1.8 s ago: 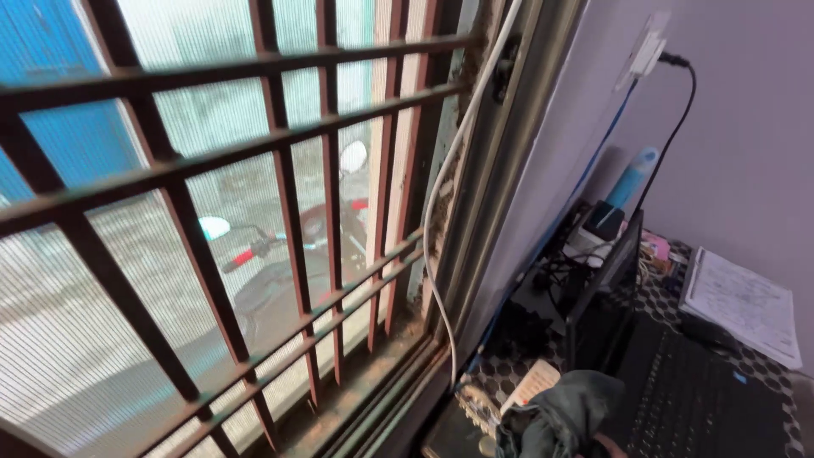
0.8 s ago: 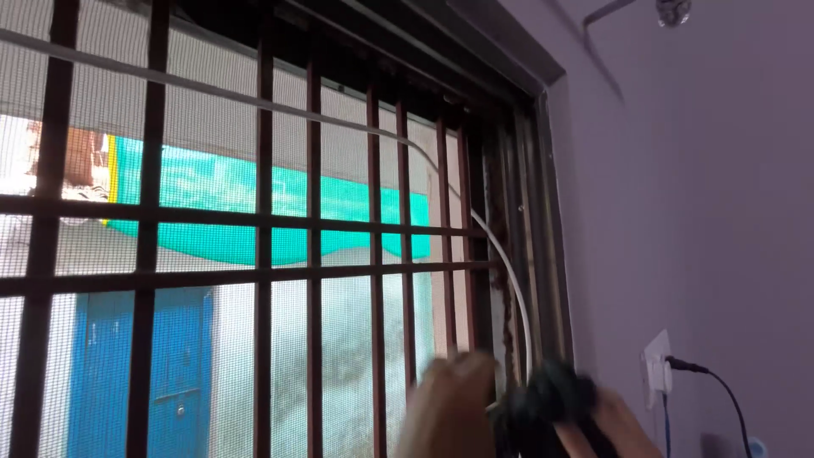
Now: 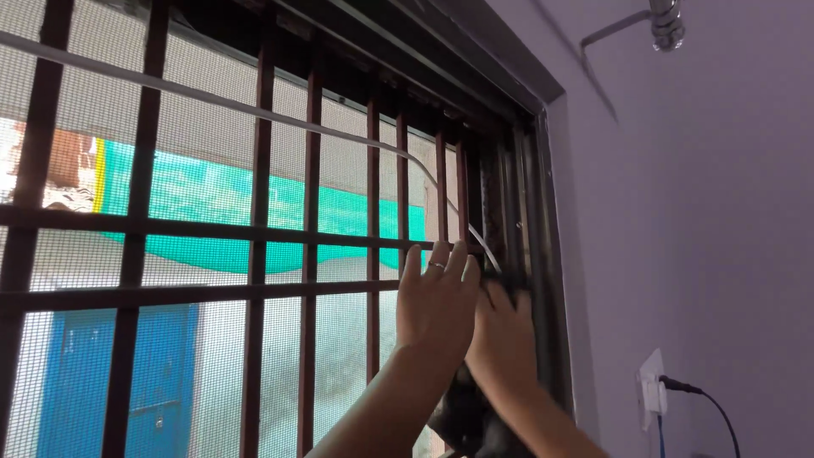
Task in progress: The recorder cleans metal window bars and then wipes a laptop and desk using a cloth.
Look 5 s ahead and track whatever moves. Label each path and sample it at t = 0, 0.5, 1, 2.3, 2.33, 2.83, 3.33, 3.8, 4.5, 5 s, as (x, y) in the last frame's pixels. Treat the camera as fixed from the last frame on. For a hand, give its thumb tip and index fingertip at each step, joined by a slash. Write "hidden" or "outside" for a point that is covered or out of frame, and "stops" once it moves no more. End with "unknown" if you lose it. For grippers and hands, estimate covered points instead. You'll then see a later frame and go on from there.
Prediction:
dark grey cloth: (468, 401) (470, 342) (491, 401) (464, 308) (465, 308) (476, 320) (451, 444) outside outside outside
left hand: (459, 295)/(465, 256) (438, 266)/(443, 226) (489, 345)/(492, 308) (388, 297)/(399, 224) (388, 298)/(401, 226) (414, 298)/(394, 247) (402, 329)/(429, 265) (420, 400)/(440, 347) unknown
right hand: (462, 325)/(470, 307) (469, 251)/(467, 237) (492, 409)/(492, 390) (411, 233)/(419, 234) (412, 235)/(417, 233) (445, 260)/(447, 243) (442, 446)/(442, 424) (447, 443)/(447, 420) unknown

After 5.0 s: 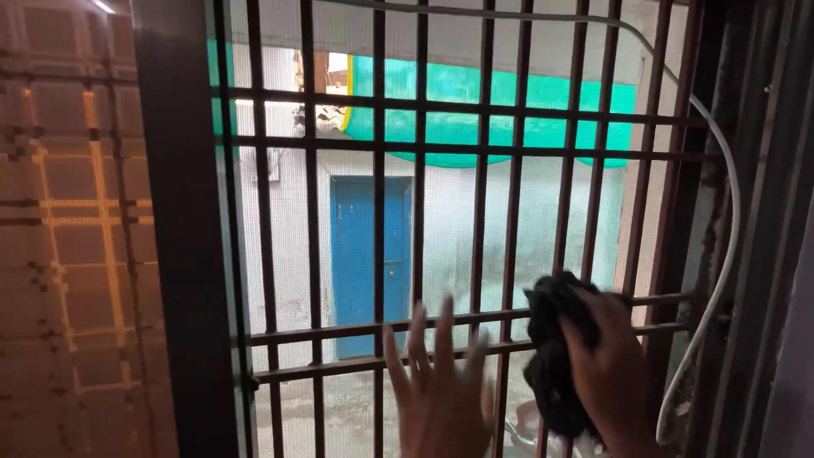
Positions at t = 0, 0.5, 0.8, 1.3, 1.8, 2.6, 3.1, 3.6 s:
dark grey cloth: (560, 350) (584, 311) (518, 324) (514, 335) (439, 352) outside outside outside
left hand: (489, 374)/(483, 341) (462, 341)/(449, 315) (460, 347)/(446, 306) (420, 364)/(433, 302) (368, 397)/(375, 329) outside/(502, 431) unknown
right hand: (560, 327)/(572, 299) (538, 311)/(532, 273) (489, 340)/(465, 301) (522, 356)/(499, 309) (441, 403)/(421, 368) outside/(537, 436) outside outside

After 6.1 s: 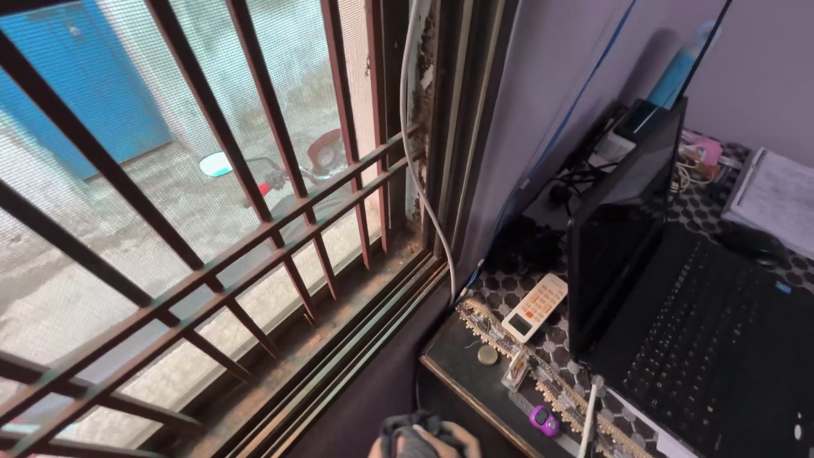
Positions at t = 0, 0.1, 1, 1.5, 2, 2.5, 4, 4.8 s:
dark grey cloth: hidden (436, 447) (489, 444) (488, 451) (488, 455) (483, 455) (475, 395) (453, 347)
small round metal lid: (487, 355) (487, 355) hidden hidden hidden hidden hidden (432, 307)

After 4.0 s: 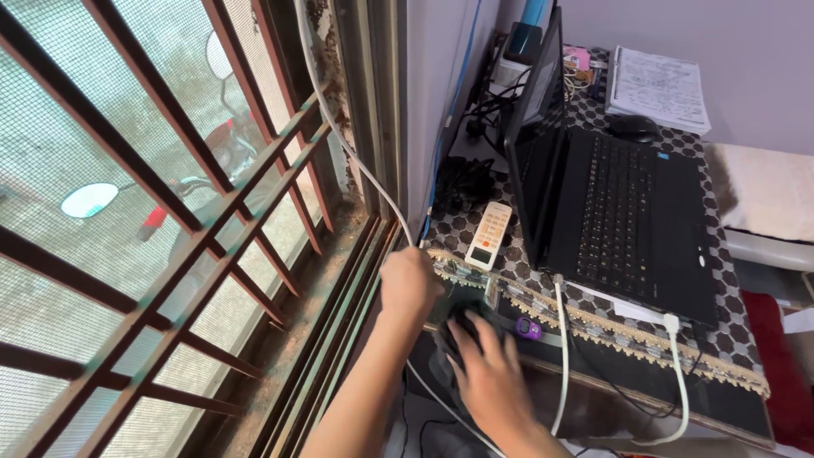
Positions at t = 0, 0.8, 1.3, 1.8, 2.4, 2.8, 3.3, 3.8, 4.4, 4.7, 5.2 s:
dark grey cloth: (458, 341) (424, 304) (472, 341) (476, 343) (437, 298) (468, 328) (496, 383) (470, 309) (410, 256) (456, 267) (537, 290)
small round metal lid: hidden (394, 274) (420, 288) hidden hidden hidden hidden hidden hidden hidden hidden
left hand: (433, 292)/(422, 278) (398, 283)/(384, 267) (431, 300)/(414, 280) (431, 301)/(424, 295) (402, 274)/(396, 267) (438, 280)/(425, 268) (466, 317)/(459, 297) (454, 295)/(448, 282) (368, 233)/(378, 206) (411, 219)/(404, 225) (485, 249)/(469, 235)
right hand: (453, 359)/(457, 321) (410, 316)/(413, 291) (475, 360)/(468, 327) (468, 358)/(462, 313) (423, 307)/(431, 274) (452, 360)/(457, 310) (500, 385)/(500, 374) (461, 332)/(476, 292) (409, 249)/(423, 229) (464, 251)/(464, 234) (559, 300)/(555, 277)

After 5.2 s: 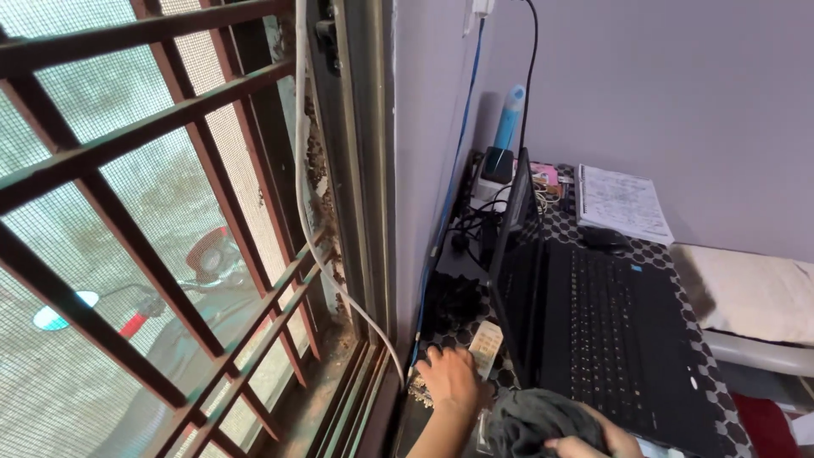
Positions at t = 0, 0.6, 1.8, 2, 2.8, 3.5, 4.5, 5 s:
dark grey cloth: (537, 424) (397, 383) outside outside outside outside outside outside
white remote control: (482, 351) (335, 442) (473, 363) (489, 368) stops
left hand: (476, 373)/(458, 355) outside/(314, 431) (480, 388)/(453, 374) (501, 401)/(472, 377) outside outside outside outside
right hand: (562, 437)/(554, 406) (411, 407)/(367, 392) (695, 450)/(668, 449) outside outside outside outside outside

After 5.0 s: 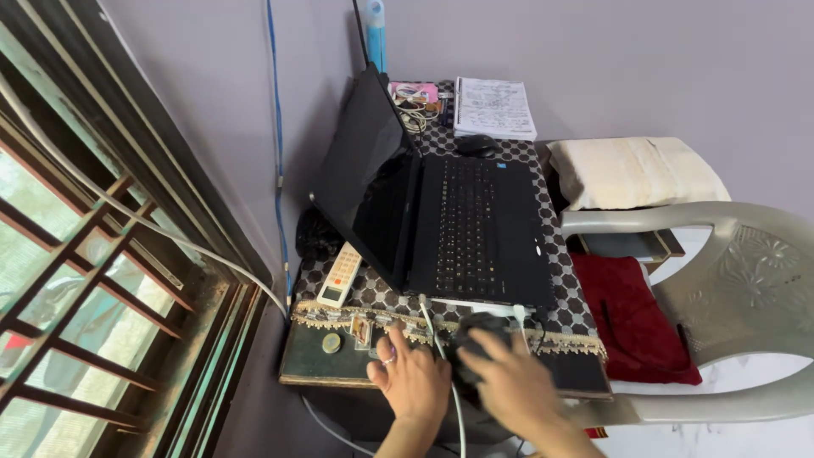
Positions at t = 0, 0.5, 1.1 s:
dark grey cloth: (478, 350) (510, 364) (565, 357)
left hand: (445, 365)/(425, 369) (431, 360)/(419, 361) (477, 379)/(489, 331)
right hand: (490, 383)/(464, 347) (507, 390)/(505, 385) (559, 402)/(535, 368)

